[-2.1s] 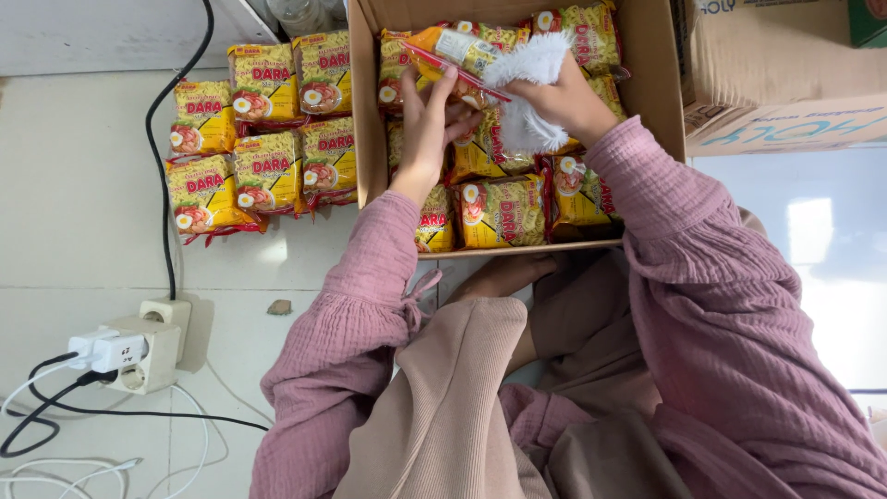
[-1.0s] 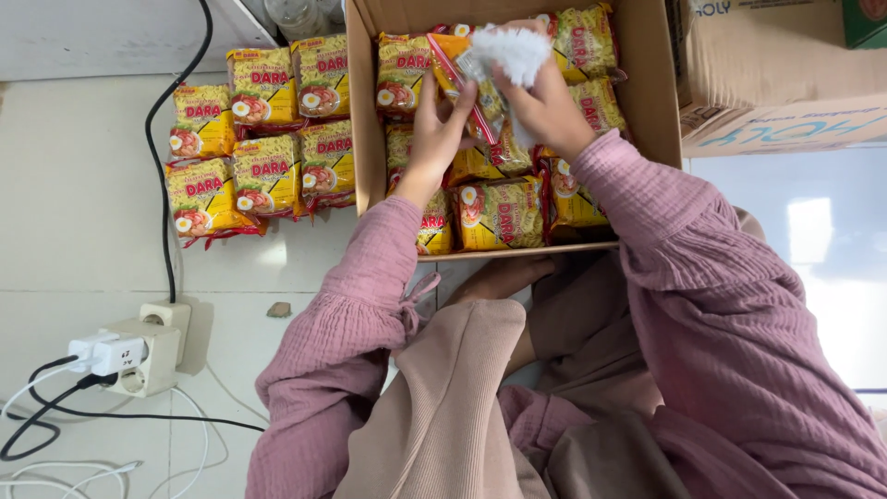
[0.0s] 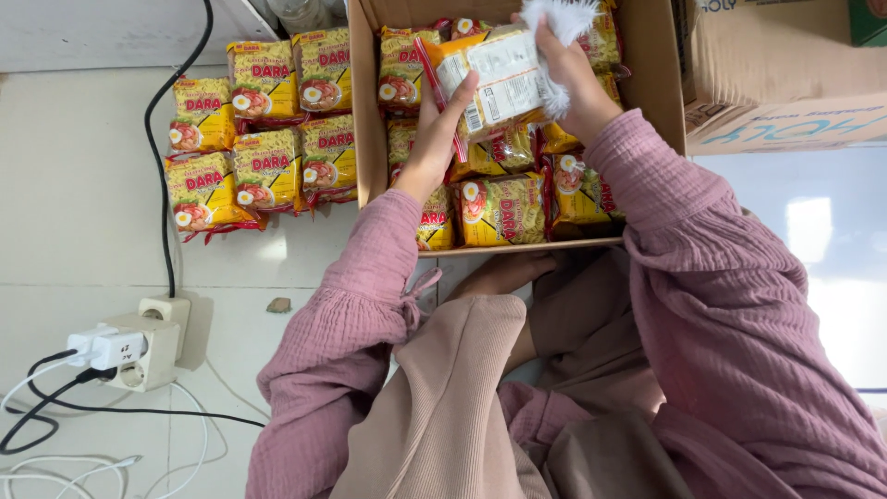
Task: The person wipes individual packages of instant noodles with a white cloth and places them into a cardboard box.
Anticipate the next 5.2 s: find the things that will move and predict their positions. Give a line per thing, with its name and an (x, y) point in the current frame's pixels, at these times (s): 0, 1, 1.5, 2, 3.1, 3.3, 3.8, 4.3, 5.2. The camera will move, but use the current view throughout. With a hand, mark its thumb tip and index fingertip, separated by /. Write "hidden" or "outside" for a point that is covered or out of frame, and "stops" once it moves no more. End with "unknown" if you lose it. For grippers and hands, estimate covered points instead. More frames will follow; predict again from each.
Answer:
yellow instant noodle packet: (485, 83) (495, 88) (466, 82) (502, 105) (463, 69) (469, 72) (461, 67) (462, 70) (452, 76)
white cloth: (559, 39) (558, 31) (537, 47) (564, 27) (532, 52) (540, 41) (545, 28) (537, 19) (508, 49)
left hand: (470, 79)/(433, 61) (479, 98)/(452, 67) (476, 89)/(442, 58) (494, 116)/(470, 65) (466, 98)/(419, 54) (466, 99)/(420, 54) (441, 77)/(457, 67) (458, 84)/(419, 54) (414, 78)/(406, 64)
right hand: (535, 21)/(509, 21) (538, 23)/(503, 37) (528, 32)/(497, 12) (547, 14)/(526, 22) (511, 43)/(486, 69) (513, 44)/(490, 55) (516, 35)/(508, 58) (517, 45)/(524, 57) (491, 62)/(486, 51)

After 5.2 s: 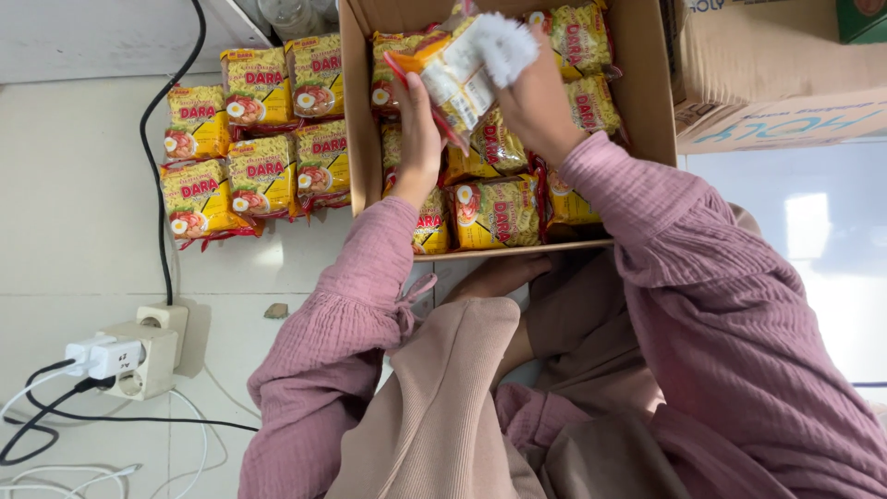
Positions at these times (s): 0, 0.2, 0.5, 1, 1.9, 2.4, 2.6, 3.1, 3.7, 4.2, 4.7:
yellow instant noodle packet: (449, 76) (436, 71) (465, 94) (472, 92) (472, 107) (456, 94) (452, 99) (474, 108) (488, 82) (476, 103) (488, 107)
white cloth: (504, 49) (462, 93) (460, 100) (438, 124) (495, 56) (473, 79) (467, 98) (506, 63) (534, 39) (475, 67) (499, 61)
left hand: (411, 79)/(402, 65) (405, 80)/(386, 84) (439, 87)/(425, 68) (442, 84)/(434, 65) (437, 82)/(426, 71) (421, 72)/(413, 62) (415, 76)/(413, 74) (454, 80)/(432, 77) (477, 43)/(496, 51) (424, 61)/(475, 49) (435, 60)/(493, 55)
right hand: (488, 62)/(482, 51) (477, 117)/(470, 71) (454, 99)/(442, 60) (451, 125)/(409, 96) (509, 72)/(484, 22) (475, 91)/(460, 39) (492, 113)/(452, 61) (499, 84)/(490, 98) (511, 50)/(500, 71) (488, 97)/(468, 80) (507, 73)/(485, 33)

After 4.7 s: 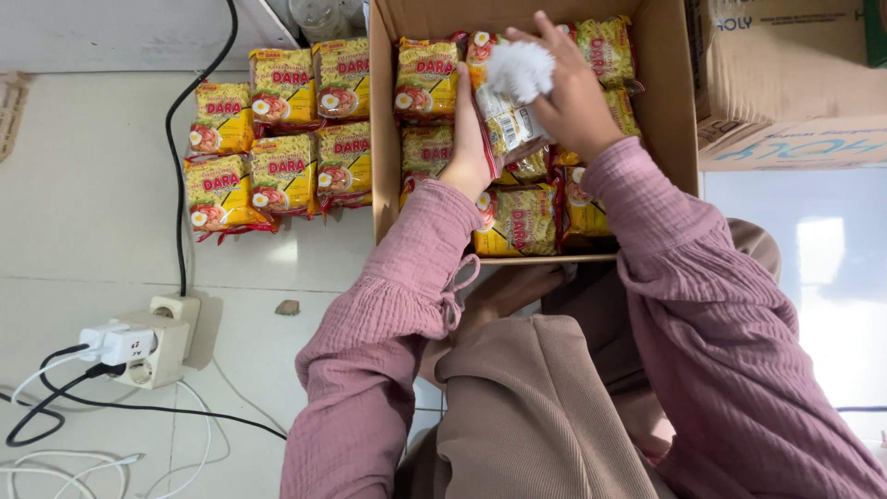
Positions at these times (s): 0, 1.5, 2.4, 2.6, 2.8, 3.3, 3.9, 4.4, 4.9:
yellow instant noodle packet: (507, 114) (547, 101) (550, 104) (551, 103) (556, 102) (556, 97) (533, 76) (481, 75) (476, 71)
white cloth: (520, 69) (585, 21) (578, 27) (576, 29) (582, 27) (616, 14) (589, 28) (554, 46) (579, 25)
left hand: (459, 65)/(514, 63) (588, 123)/(532, 52) (575, 136)/(534, 66) (577, 136)/(539, 59) (591, 153)/(541, 52) (545, 71)/(548, 94) (535, 72)/(510, 60) (458, 62)/(467, 94) (457, 60)/(432, 97)
right hand: (527, 82)/(508, 42) (572, 28)/(558, 40) (566, 29)/(547, 31) (559, 34)/(549, 37) (564, 36)/(554, 36) (588, 27)/(571, 12) (576, 52)/(562, 36) (535, 86)/(547, 90) (566, 45)/(562, 38)

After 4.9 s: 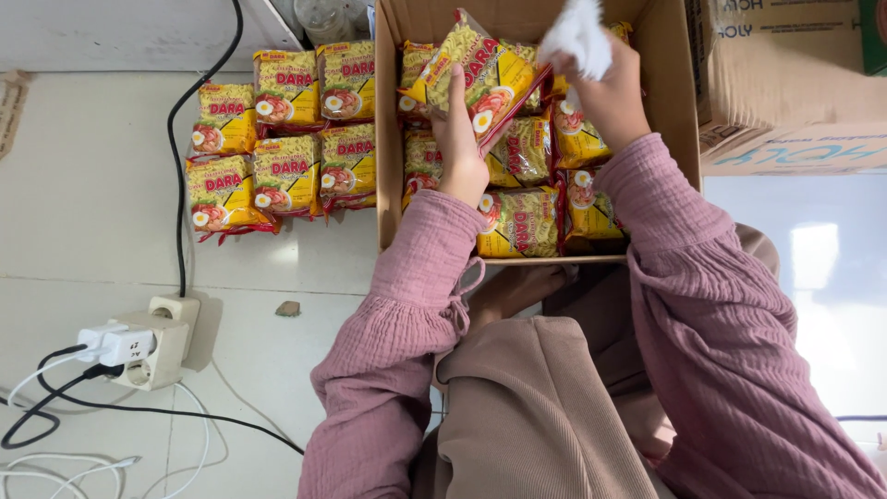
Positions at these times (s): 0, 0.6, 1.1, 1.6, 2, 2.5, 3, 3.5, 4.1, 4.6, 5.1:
yellow instant noodle packet: (475, 80) (529, 83) (504, 91) (471, 100) (519, 97) (484, 84) (508, 97) (498, 101) (515, 104) (535, 111) (550, 117)
white cloth: (577, 36) (585, 45) (555, 61) (495, 86) (563, 59) (545, 77) (552, 73) (537, 69) (542, 59) (567, 49) (587, 38)
left hand: (457, 69)/(431, 105) (501, 69)/(501, 62) (457, 76)/(458, 74) (432, 81)/(464, 88) (479, 68)/(491, 70) (431, 78)/(466, 81) (480, 74)/(502, 66) (464, 78)/(452, 78) (494, 77)/(504, 80) (512, 83)/(519, 76) (530, 86)/(523, 83)
right hand: (564, 56)/(560, 49) (565, 44)/(555, 61) (546, 64)/(544, 92) (498, 105)/(487, 88) (560, 47)/(559, 63) (523, 78)/(551, 113) (533, 75)/(514, 113) (549, 71)/(548, 112) (543, 63)/(535, 25) (580, 39)/(540, 68) (619, 19)/(610, 28)

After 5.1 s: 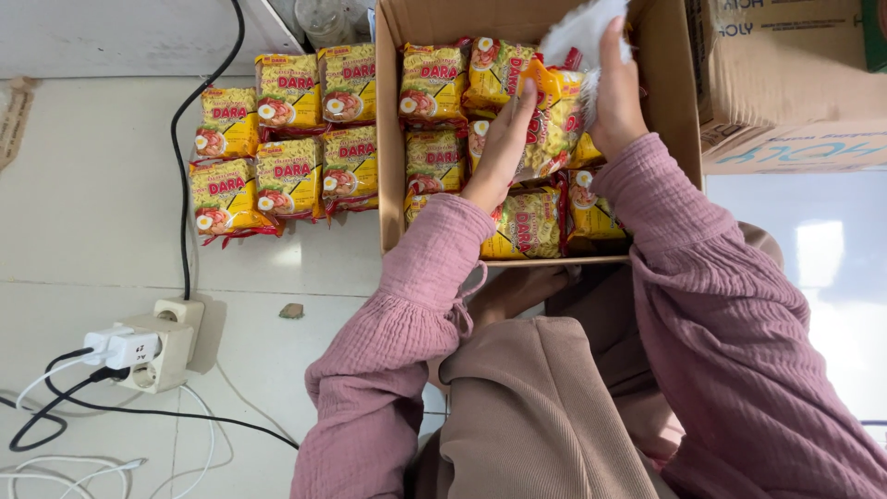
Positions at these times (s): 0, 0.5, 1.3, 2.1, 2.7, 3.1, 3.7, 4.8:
yellow instant noodle packet: (549, 118) (530, 111) (509, 115) (524, 123) (551, 123) (531, 108) (508, 97) (490, 91)
white cloth: (585, 39) (571, 59) (503, 82) (540, 62) (579, 40) (567, 57) (556, 66) (546, 78)
left hand: (528, 88)/(522, 84) (510, 83)/(505, 71) (490, 91)/(497, 87) (502, 88)/(501, 82) (523, 94)/(522, 79) (498, 88)/(520, 84) (459, 91)/(464, 83) (429, 92)/(456, 83)
right hand: (617, 20)/(609, 28) (564, 47)/(545, 69) (515, 100)/(491, 63) (537, 72)/(525, 66) (593, 32)/(562, 39) (578, 39)/(525, 70) (542, 66)/(551, 86) (527, 127)/(526, 118)

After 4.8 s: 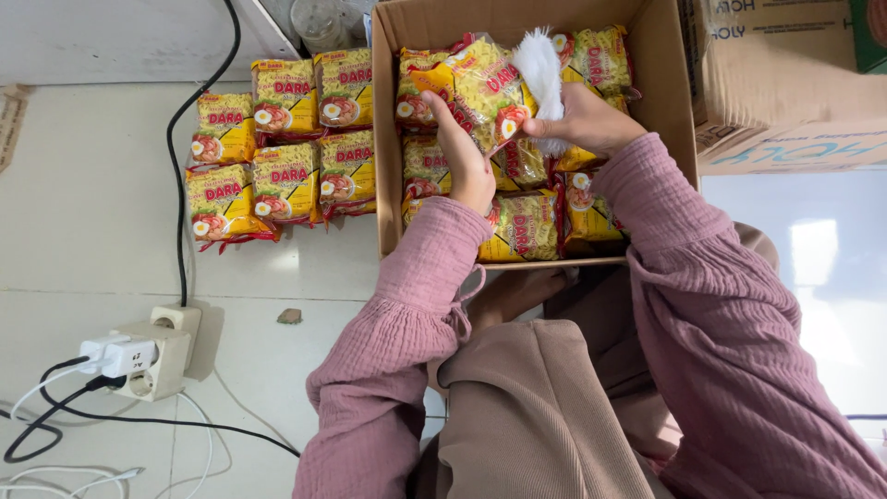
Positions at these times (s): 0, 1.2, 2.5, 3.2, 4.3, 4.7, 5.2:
yellow instant noodle packet: (485, 94) (524, 104) (529, 105) (550, 99) (519, 158) (504, 160) (523, 105)
white cloth: (541, 80) (566, 50) (570, 47) (615, 31) (591, 122) (577, 139) (600, 61)
left hand: (425, 96)/(451, 86) (514, 93)/(478, 74) (515, 95)/(479, 96) (556, 87)/(518, 73) (542, 139)/(493, 128) (518, 140)/(481, 134) (541, 93)/(473, 62)
right hand: (522, 129)/(521, 121) (571, 50)/(546, 35) (544, 60)/(531, 63) (582, 42)/(589, 32) (559, 134)/(547, 134) (558, 151)/(546, 138) (568, 64)/(572, 53)

